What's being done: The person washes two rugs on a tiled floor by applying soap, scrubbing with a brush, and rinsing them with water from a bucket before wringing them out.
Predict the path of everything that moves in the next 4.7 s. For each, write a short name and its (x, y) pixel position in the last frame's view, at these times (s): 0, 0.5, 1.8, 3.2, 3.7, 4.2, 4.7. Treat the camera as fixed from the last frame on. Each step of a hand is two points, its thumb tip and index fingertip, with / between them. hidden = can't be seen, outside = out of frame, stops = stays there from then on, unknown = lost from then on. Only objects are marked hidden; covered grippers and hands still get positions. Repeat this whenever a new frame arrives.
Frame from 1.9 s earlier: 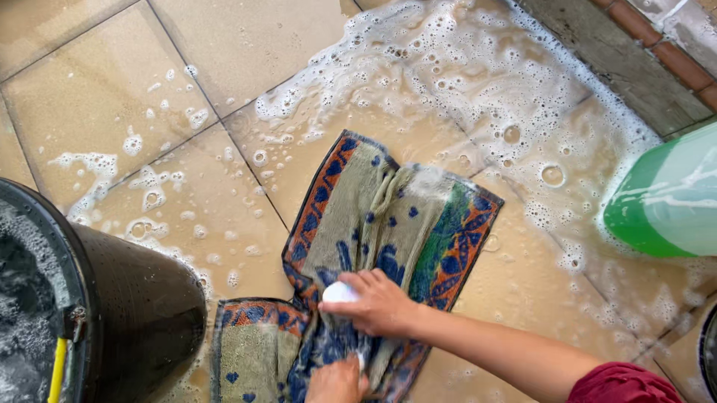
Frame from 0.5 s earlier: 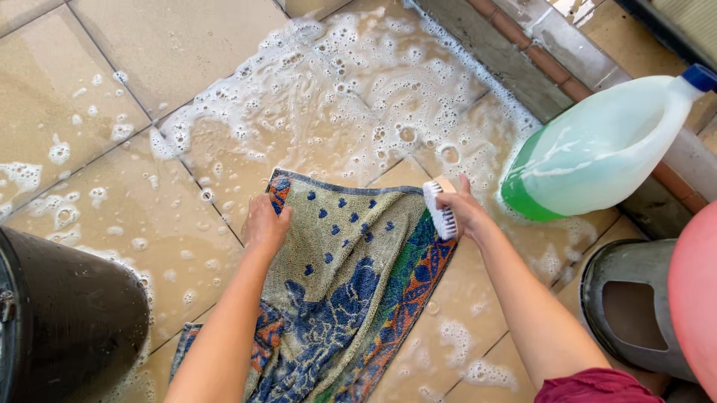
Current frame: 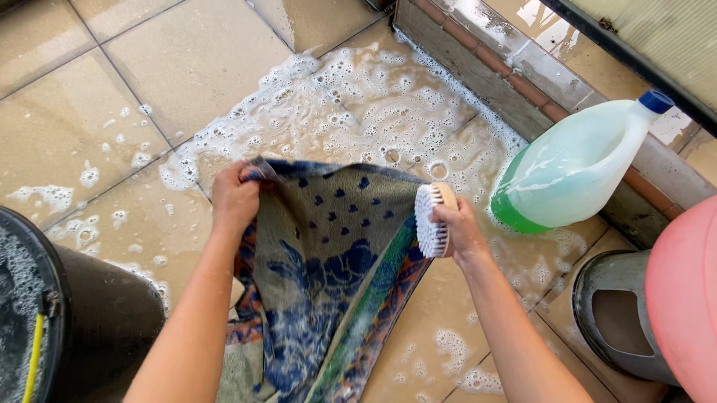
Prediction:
blue and beige patterned rug: (325, 274) (369, 132) (362, 189) (334, 219) (335, 226) (319, 267) (312, 294)
white-bristled scrub brush: (435, 221) (673, 306) (275, 311) (328, 325) (311, 311) (271, 314) (284, 267)
right hand: (434, 218)/(441, 201) (586, 339)/(711, 315) (299, 278)/(278, 266) (342, 317)/(315, 311) (325, 292)/(299, 293) (283, 309)/(260, 313) (294, 273)/(271, 272)

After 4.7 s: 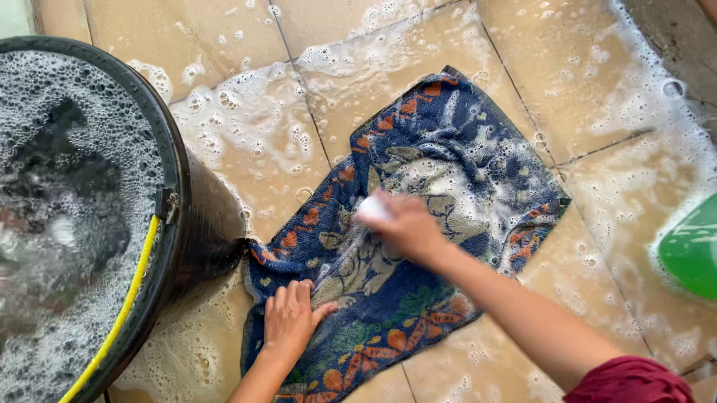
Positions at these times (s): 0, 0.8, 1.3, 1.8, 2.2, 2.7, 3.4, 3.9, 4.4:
blue and beige patterned rug: (392, 246) (385, 256) (390, 238) (379, 271) (367, 254) (363, 251) (369, 241) (409, 170) (385, 186)
white-bristled scrub brush: (376, 212) (361, 180) (320, 208) (359, 218) (531, 145) (559, 170) (502, 254) (520, 127) (449, 180)
left hand: (336, 310)/(306, 280) (329, 314)/(281, 279) (316, 294)/(302, 286) (351, 336)/(333, 309) (391, 369)/(368, 323) (395, 381)/(377, 336) (368, 369)/(364, 335) (423, 239)/(413, 189) (359, 322)/(359, 308)
right hand: (385, 220)/(362, 213) (373, 193)/(357, 178) (344, 207)/(325, 195) (384, 210)/(363, 190) (510, 175)/(505, 144) (518, 206)/(512, 176) (503, 265)/(492, 237) (503, 150)/(497, 116) (442, 205)/(425, 187)

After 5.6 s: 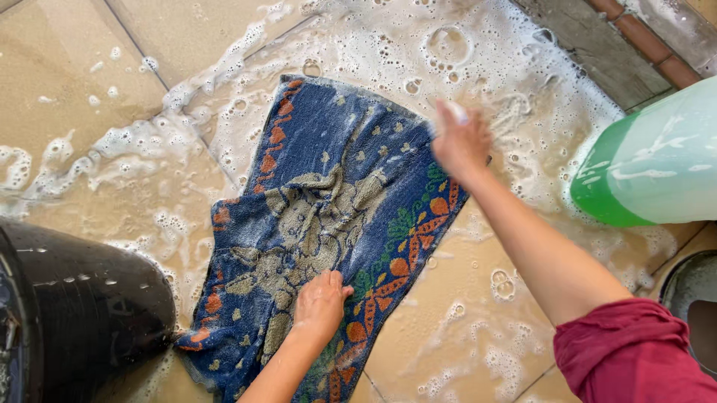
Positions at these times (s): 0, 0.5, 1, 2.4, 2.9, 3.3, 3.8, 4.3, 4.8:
blue and beige patterned rug: (325, 229) (327, 257) (338, 272) (335, 257) (376, 120) (357, 135) (362, 182) (369, 199) (361, 195)
white-bristled scrub brush: (454, 119) (345, 147) (287, 161) (451, 160) (345, 247) (423, 144) (306, 189) (223, 306) (195, 319)
left hand: (358, 295)/(339, 285) (347, 315)/(318, 299) (307, 301)/(293, 301) (288, 127)/(280, 122) (347, 320)/(352, 293) (342, 297)/(344, 289) (325, 367)/(323, 368) (330, 394)/(325, 394) (329, 387)/(320, 392)
right hand: (436, 145)/(438, 114) (354, 181)/(334, 152) (306, 192)/(283, 166) (455, 151)/(458, 136) (356, 261)/(345, 219) (401, 181)/(386, 149) (320, 222)/(292, 205) (236, 304)/(205, 312) (213, 305)/(173, 320)

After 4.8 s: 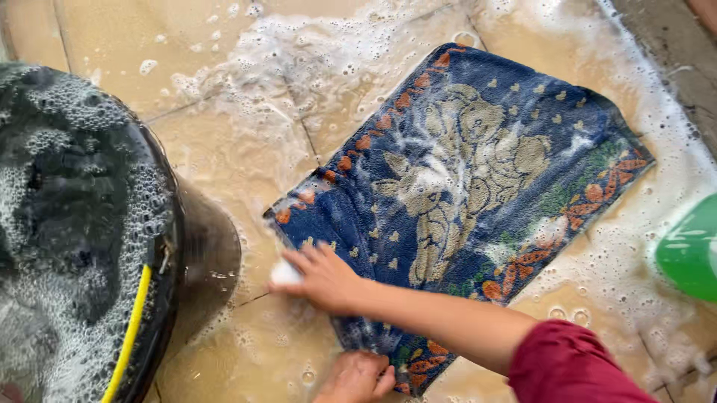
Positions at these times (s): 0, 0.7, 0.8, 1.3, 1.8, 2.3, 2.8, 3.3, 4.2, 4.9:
blue and beige patterned rug: (454, 196) (447, 218) (448, 224) (438, 241) (439, 245) (421, 263) (413, 246) (423, 247) (515, 270) (498, 222)
white-bristled scrub brush: (289, 274) (541, 167) (554, 160) (493, 151) (438, 143) (411, 171) (449, 256) (633, 230) hidden (410, 254)
left hand: (392, 374)/(380, 376) (362, 361)/(349, 364) (361, 361)/(347, 364) (361, 356)/(330, 341) (357, 308)/(338, 306) (356, 339)/(333, 318) (403, 367)/(398, 331) (369, 369)/(374, 343) (278, 266)/(286, 207) (394, 287)/(383, 278)
right hand: (306, 267)/(272, 271) (511, 197)/(505, 167) (513, 189)/(511, 163) (467, 186)/(462, 153) (431, 168)/(419, 149) (414, 191)/(400, 176) (465, 260)/(447, 241) (629, 218)/(641, 200) unknown

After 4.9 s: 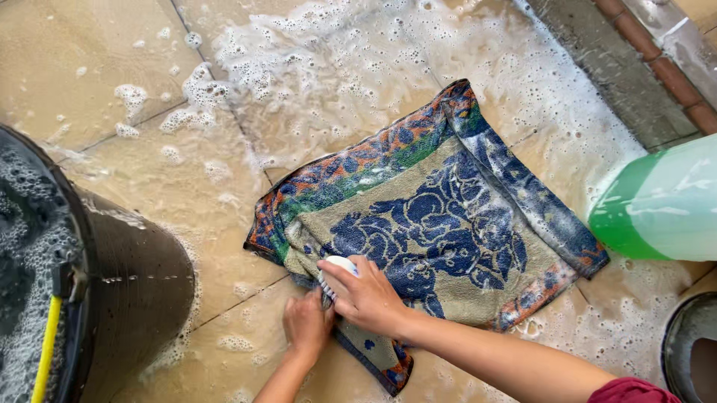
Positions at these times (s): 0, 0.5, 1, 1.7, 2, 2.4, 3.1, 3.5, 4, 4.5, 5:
blue and beige patterned rug: (426, 229) (414, 230) (409, 243) (372, 260) (376, 249) (372, 243) (376, 252) (369, 252) (359, 260) (370, 267) (371, 260)
white-bristled scrub brush: (337, 274) (335, 203) (282, 271) (480, 207) (391, 315) (446, 214) (418, 125) (386, 205) (432, 255) (364, 207) (323, 206)
left hand: (332, 305)/(321, 297) (286, 313)/(271, 320) (258, 328)/(249, 315) (357, 364)/(335, 324) (326, 334)/(319, 313) (334, 326)/(320, 293) (373, 338)/(333, 276) (367, 334)/(334, 280) (356, 331)/(332, 284) (357, 334)/(329, 286) (368, 336)/(334, 292)
right hand: (345, 307)/(320, 272) (356, 218)/(338, 196) (312, 262)/(290, 244) (467, 228)/(452, 207) (412, 303)/(386, 289) (451, 240)/(443, 217) (407, 153)/(395, 133) (400, 212)/(385, 193) (437, 276)/(425, 256) (372, 233)/(347, 222) (338, 225)/(312, 212)

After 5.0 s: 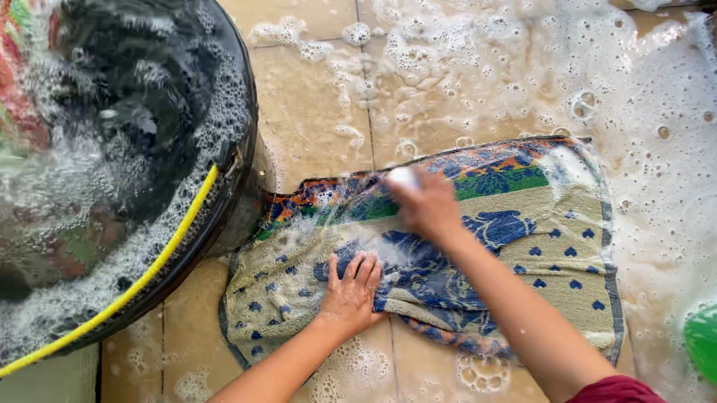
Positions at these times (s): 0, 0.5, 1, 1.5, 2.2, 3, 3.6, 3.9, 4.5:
blue and beige patterned rug: (420, 252) (413, 257) (409, 256) (400, 246) (411, 258) (422, 253) (427, 275) outside outside
white-bristled scrub brush: (403, 182) (470, 240) (529, 304) (583, 336) (468, 220) (611, 269) (456, 342) outside outside
left hand: (388, 318)/(374, 265) (382, 317)/(374, 265) (378, 316)/(376, 267) (374, 312)/(371, 266) (381, 315)/(377, 268) (381, 297)/(378, 240) (359, 348)/(356, 308) outside outside
right hand: (408, 206)/(390, 184) (467, 264)/(460, 239) (510, 320)/(512, 292) (549, 344)/(568, 316) (461, 245)/(463, 215) (591, 276)/(613, 250) (461, 334)/(472, 300) outside outside/(35, 343)

